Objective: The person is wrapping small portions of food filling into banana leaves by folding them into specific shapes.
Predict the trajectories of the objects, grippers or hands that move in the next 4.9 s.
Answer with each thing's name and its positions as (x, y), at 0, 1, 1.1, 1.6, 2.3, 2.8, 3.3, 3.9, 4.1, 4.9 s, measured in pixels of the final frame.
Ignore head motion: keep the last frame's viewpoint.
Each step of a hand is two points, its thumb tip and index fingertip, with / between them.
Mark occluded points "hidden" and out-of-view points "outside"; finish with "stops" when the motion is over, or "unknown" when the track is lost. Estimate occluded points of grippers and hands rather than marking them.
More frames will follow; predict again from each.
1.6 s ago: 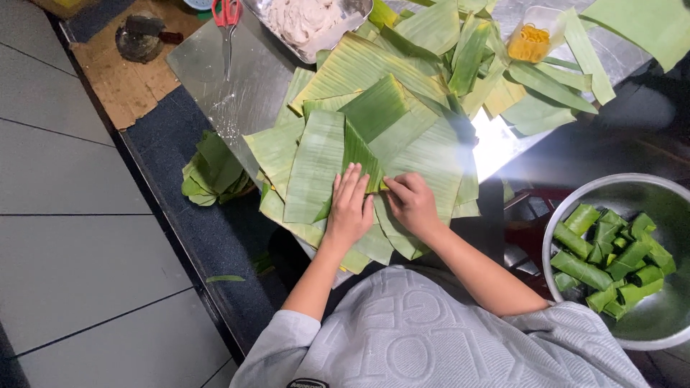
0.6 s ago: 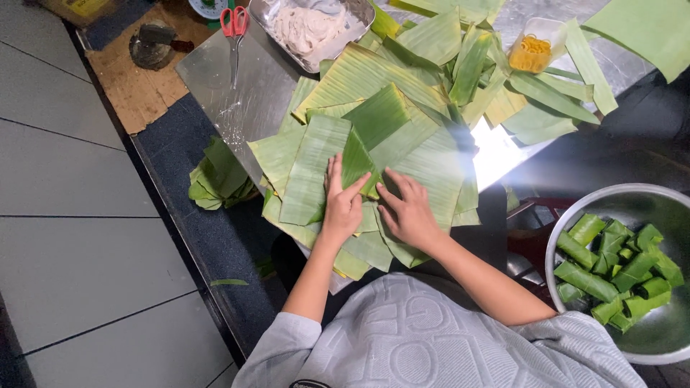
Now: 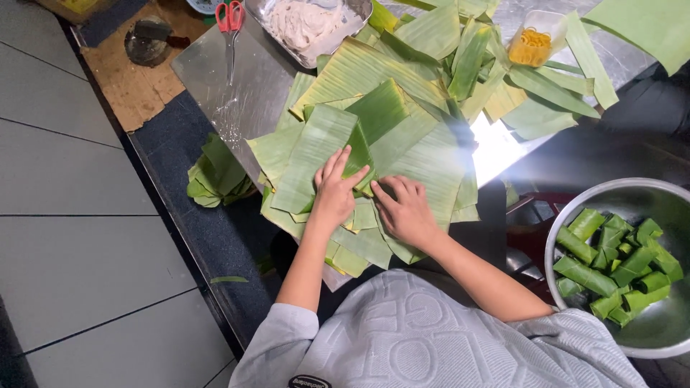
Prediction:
banana leaf parcel: (343, 166) (339, 164) (339, 164) (337, 162) (336, 163) (322, 167) (318, 167) (324, 164) (329, 157) (337, 161)
left hand: (345, 190)/(368, 171) (354, 189)/(370, 177) (350, 190)/(369, 184) (351, 202)/(369, 186) (368, 197)/(371, 191) (334, 217)/(338, 210) (325, 192)/(326, 207) (321, 200)/(320, 216) (327, 208)/(326, 203) (334, 221)/(337, 191)
right hand: (379, 204)/(372, 185) (373, 191)/(368, 191) (373, 191)/(368, 190) (383, 201)/(373, 196) (373, 156)/(363, 140) (362, 155)/(344, 140) (348, 158)/(337, 153) (345, 170)/(336, 167) (347, 173)/(335, 167) (351, 157)/(347, 131)

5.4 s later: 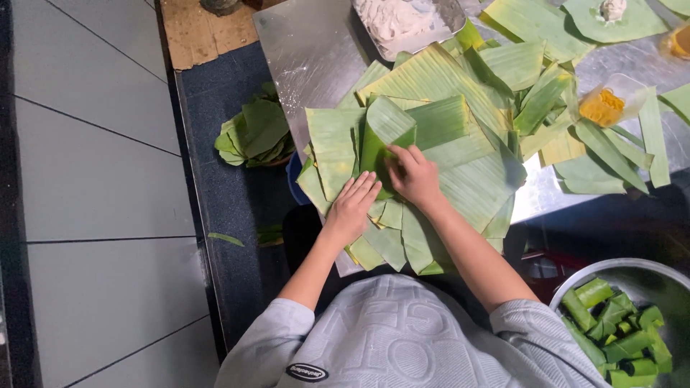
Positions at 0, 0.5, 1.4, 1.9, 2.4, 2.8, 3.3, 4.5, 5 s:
banana leaf parcel: (383, 153) (389, 158) (383, 168) (382, 168) (386, 167) stops
left hand: (361, 207)/(380, 183) (361, 205)/(379, 187) (374, 215)/(385, 200) (374, 215)/(386, 201) (379, 216)/(391, 200) (380, 225)/(403, 201) (372, 230)/(404, 202) (365, 176)/(369, 173) (368, 170)/(359, 167)
right hand: (389, 161)/(388, 149) (412, 195)/(413, 191) (408, 202)/(414, 201) (400, 205)/(406, 205) (414, 211)/(406, 204) (413, 217)/(404, 204) (420, 211)/(409, 205) (409, 182)/(405, 177) (411, 182)/(402, 173)

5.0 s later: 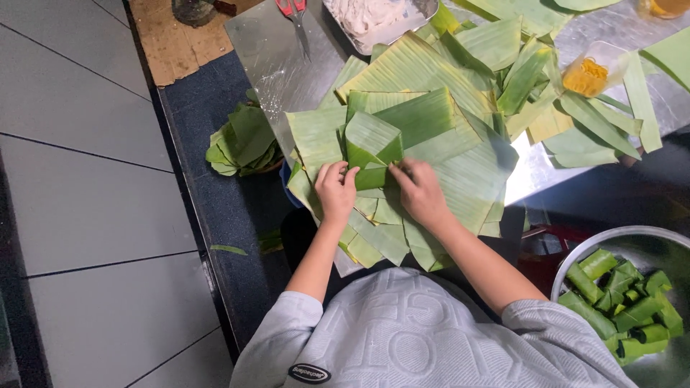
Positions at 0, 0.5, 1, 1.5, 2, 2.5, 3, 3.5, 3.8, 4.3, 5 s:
banana leaf parcel: (372, 158) (370, 152) (370, 151) (368, 155) (364, 155) (365, 150) (364, 164) (361, 156) (360, 148) (381, 152) (415, 175)
left hand: (357, 167)/(348, 165) (380, 192)/(377, 165) (375, 193)/(378, 163) (366, 207)/(381, 173) (357, 167)/(361, 159) (358, 192)/(366, 160) (354, 173)/(358, 163) (360, 172)/(359, 157) (352, 161)/(355, 144) (381, 169)/(376, 138) (400, 181)/(410, 166)
right hand: (401, 174)/(391, 167) (394, 184)/(387, 170) (391, 184)/(385, 168) (393, 185)/(386, 174) (389, 158)/(382, 152) (389, 178)/(371, 157) (393, 160)/(376, 156) (378, 166)/(365, 157) (370, 148)/(361, 141) (390, 155)/(393, 128) (422, 166)/(427, 159)

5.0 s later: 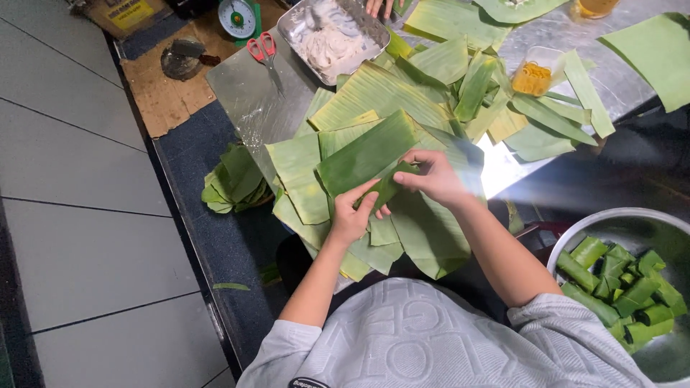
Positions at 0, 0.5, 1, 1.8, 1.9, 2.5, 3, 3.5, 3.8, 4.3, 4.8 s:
banana leaf parcel: (388, 186) (390, 206) (386, 210) (386, 195) (381, 196) (378, 188) (367, 186) (374, 188) (375, 189) (376, 187) (384, 182)
left hand: (374, 193)/(382, 178) (375, 202)/(388, 198) (382, 205)/(382, 193) (369, 204)/(375, 191) (367, 206)/(375, 192) (373, 198)/(370, 189) (369, 192)/(365, 178) (380, 215)/(372, 188) (380, 216)/(372, 188) (373, 211)/(371, 186) (378, 195)/(375, 186)
right hand: (394, 177)/(398, 170) (395, 196)/(393, 185) (396, 208)/(394, 197) (386, 198)/(383, 187) (387, 203)/(383, 190) (384, 193)/(386, 181) (380, 194)/(369, 177) (389, 195)/(375, 175) (393, 202)/(374, 179) (395, 187)/(380, 174) (399, 181)/(397, 178)

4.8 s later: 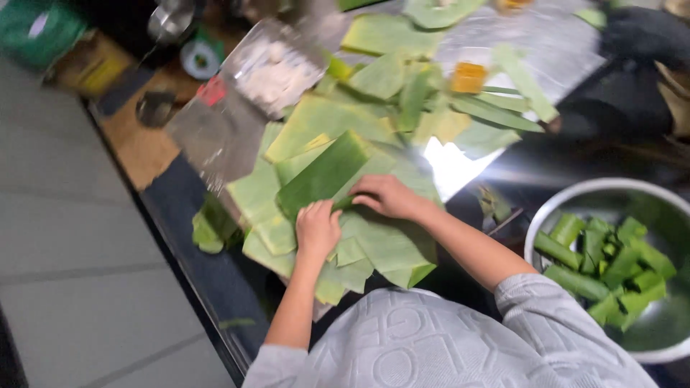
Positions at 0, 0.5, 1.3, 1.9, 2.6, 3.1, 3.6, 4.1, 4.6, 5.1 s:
banana leaf parcel: (341, 202) (329, 199) (316, 205) (316, 207) (314, 208) (312, 211) (364, 256) (318, 240) (330, 230) (331, 232)
yellow rubber band: hidden hidden hidden hidden (325, 204) (322, 207) (344, 217) (321, 234) (345, 229) (338, 229)
left hand: (340, 214)/(336, 206) (343, 211)/(342, 212) (329, 211)/(331, 214) (328, 213)/(329, 211) (331, 214)/(327, 211) (326, 216)/(321, 208) (365, 260)/(365, 249) (330, 254)/(328, 258) (334, 248)/(328, 220) (336, 247)/(326, 212)
right hand: (352, 200)/(350, 197) (414, 98)/(418, 92) (479, 76)/(495, 56) (470, 57)/(475, 53) (325, 201)/(324, 200) (326, 203)/(327, 203) (356, 176)/(348, 166) (372, 224)/(352, 228) (343, 260)/(324, 216) (348, 255)/(340, 217)

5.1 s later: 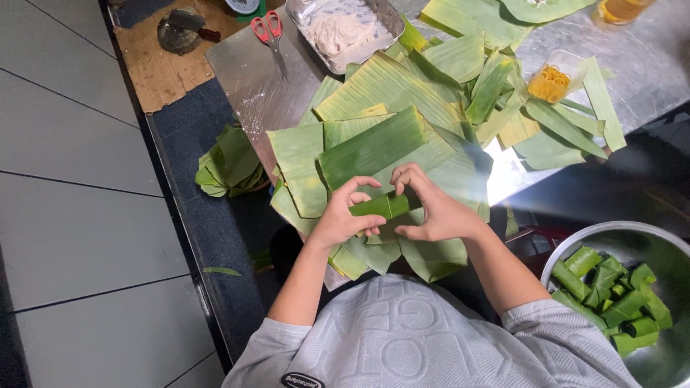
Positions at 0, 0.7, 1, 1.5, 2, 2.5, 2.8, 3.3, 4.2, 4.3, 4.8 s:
banana leaf parcel: (381, 207) (376, 188) (366, 180) (373, 187) (371, 186) (371, 188) (373, 192) (366, 189) (372, 193) (441, 200) (652, 315)
yellow rubber band: (389, 206) (380, 188) hidden hidden hidden hidden hidden hidden hidden hidden hidden
left hand: (383, 224)/(378, 185) (372, 199)/(367, 175) (359, 193)/(362, 175) (369, 211)/(369, 180) (364, 213)/(374, 185) (362, 217)/(376, 186) (360, 217)/(376, 186) (363, 216)/(373, 191) (363, 221)/(365, 208) stops
right hand: (395, 235)/(397, 194) (384, 186)/(388, 165) (381, 193)/(368, 172) (370, 208)/(376, 170) (368, 211)/(373, 174) (369, 217)/(379, 177) (378, 204)/(380, 175) (368, 210)/(366, 173) (385, 198)/(384, 186) (427, 205)/(435, 191) (645, 306)/(654, 312)

